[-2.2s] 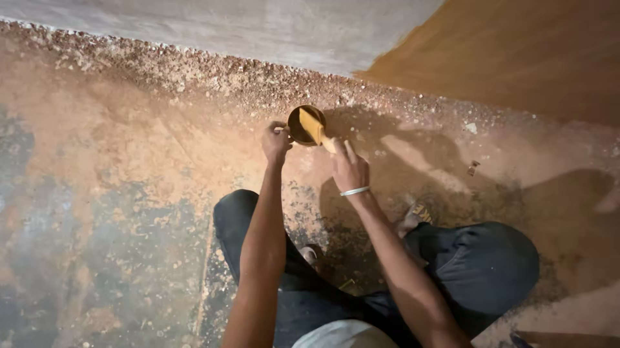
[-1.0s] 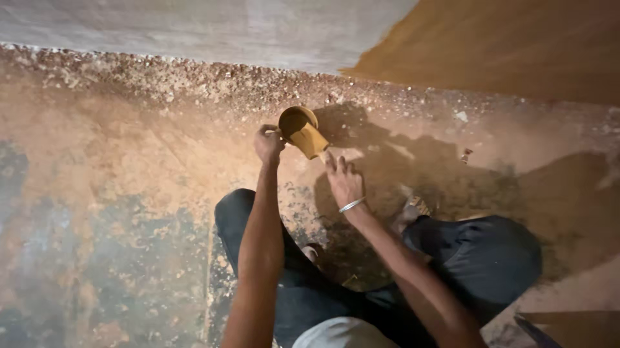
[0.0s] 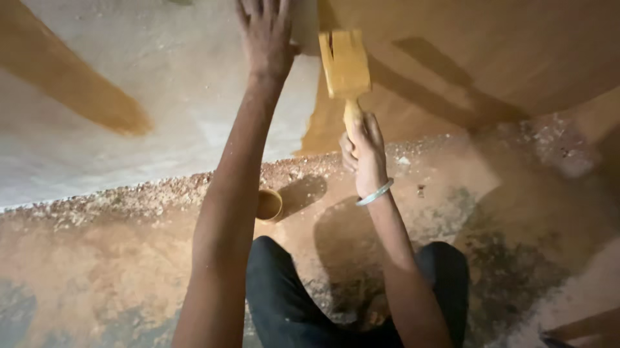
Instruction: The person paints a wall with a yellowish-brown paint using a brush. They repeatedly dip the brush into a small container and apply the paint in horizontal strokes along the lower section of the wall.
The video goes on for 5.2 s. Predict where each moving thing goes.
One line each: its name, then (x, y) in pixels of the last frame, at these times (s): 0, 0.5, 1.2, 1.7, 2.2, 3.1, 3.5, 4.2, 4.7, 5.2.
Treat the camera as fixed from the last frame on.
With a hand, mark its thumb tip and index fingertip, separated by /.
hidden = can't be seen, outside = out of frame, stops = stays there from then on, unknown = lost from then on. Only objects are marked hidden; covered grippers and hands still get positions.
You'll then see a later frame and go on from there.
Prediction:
wide paintbrush coated in ochre paint: (348, 82) (342, 18) (348, 61) (344, 71) (351, 58) (349, 62) (347, 58) (343, 24) (341, 18) (350, 29)
left hand: (299, 45)/outside (296, 48)/outside (295, 48)/outside (296, 49)/outside (294, 49)/outside (296, 45)/outside (294, 42)/outside (298, 48)/outside (296, 47)/outside (276, 24)/outside
right hand: (357, 117)/(351, 121) (343, 63)/(336, 62) (353, 96)/(347, 100) (348, 102)/(343, 105) (356, 93)/(348, 93) (355, 87)/(347, 92) (350, 84)/(344, 83) (349, 72)/(344, 68) (349, 63)/(341, 67) (355, 68)/(345, 62)

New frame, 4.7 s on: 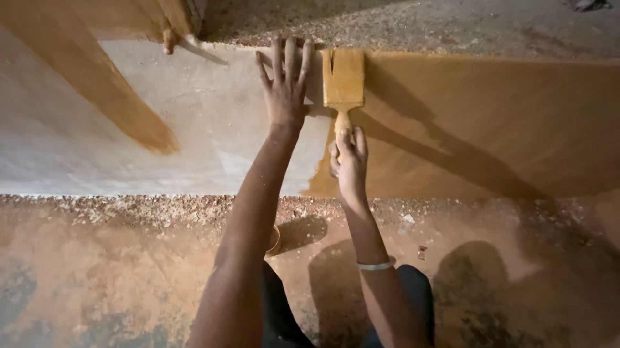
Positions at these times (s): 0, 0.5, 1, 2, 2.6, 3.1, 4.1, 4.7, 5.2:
wide paintbrush coated in ochre paint: (343, 95) (349, 105) (350, 119) (345, 134) (353, 109) (360, 113) (343, 136) (348, 130) (350, 126)
left hand: (309, 109)/(305, 39) (294, 89)/(307, 36) (303, 106)/(307, 41) (310, 109)/(307, 41) (306, 107)/(307, 38) (322, 88)/(310, 50) (299, 88)/(295, 65) stops
right hand: (345, 132)/(340, 133) (350, 137)/(344, 129) (351, 149)/(352, 140) (346, 161)/(341, 159) (352, 149)/(349, 140) (359, 153)/(353, 151) (342, 158)/(338, 158) (346, 163)/(342, 159) (350, 165)/(344, 163)

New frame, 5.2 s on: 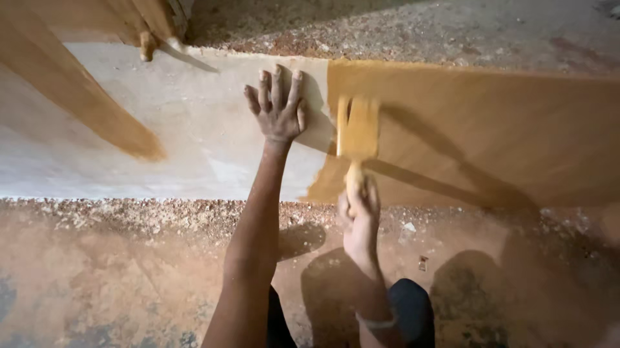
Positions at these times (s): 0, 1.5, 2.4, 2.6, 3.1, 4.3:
wide paintbrush coated in ochre paint: (356, 145) (363, 118) (347, 153) (354, 114) (359, 118) (340, 166)
right hand: (355, 190)/(348, 185) (356, 169)/(350, 156) (347, 197)/(340, 182) (352, 170)/(344, 155) (356, 173)/(349, 156) (341, 201)/(332, 195)

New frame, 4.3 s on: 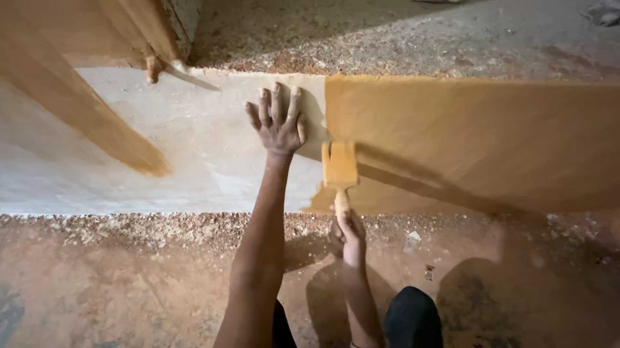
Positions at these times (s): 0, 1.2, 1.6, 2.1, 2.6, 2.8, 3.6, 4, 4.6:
wide paintbrush coated in ochre paint: (340, 176) (334, 178) (349, 145) (342, 162) (332, 189) (338, 173) (345, 157) (329, 192) (335, 154)
right hand: (342, 211)/(333, 205) (333, 205)/(325, 202) (354, 196)/(340, 187) (349, 198)/(337, 196) (332, 215)/(325, 213) (344, 204)/(333, 200) (353, 198)/(340, 193) (333, 219)/(326, 217) (342, 196)/(333, 187)

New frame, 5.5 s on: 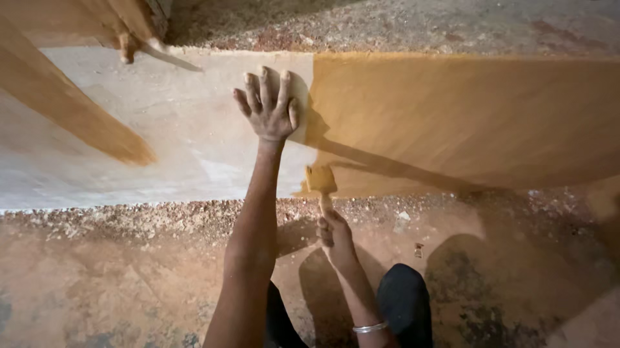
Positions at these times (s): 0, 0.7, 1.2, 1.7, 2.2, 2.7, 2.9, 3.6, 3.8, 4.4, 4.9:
wide paintbrush coated in ochre paint: (322, 187) (325, 172) (340, 130) (361, 105) (328, 175) (334, 111) (327, 170) (327, 146) (323, 179) (325, 160) (349, 112)
right hand: (325, 204)/(317, 206) (328, 200)/(317, 200) (346, 183)/(334, 171) (364, 174)/(349, 159) (331, 202)/(322, 199) (344, 169)/(331, 157) (331, 201)/(324, 197) (333, 193)/(322, 183) (324, 207)/(317, 203) (332, 195)/(323, 190) (355, 178)/(342, 163)

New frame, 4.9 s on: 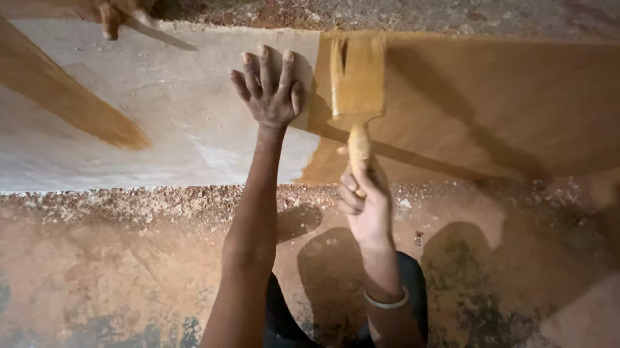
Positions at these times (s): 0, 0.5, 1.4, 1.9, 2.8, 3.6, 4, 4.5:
wide paintbrush coated in ochre paint: (358, 101) (348, 116) (373, 84) (334, 156) (360, 109) (479, 77) (409, 70) (366, 99)
right hand: (363, 172)/(349, 156) (359, 172)/(341, 162) (373, 157)/(357, 142) (337, 187)/(327, 182) (370, 172)/(356, 160) (468, 139)/(493, 108) (413, 128)/(426, 95) (383, 162)/(385, 133)

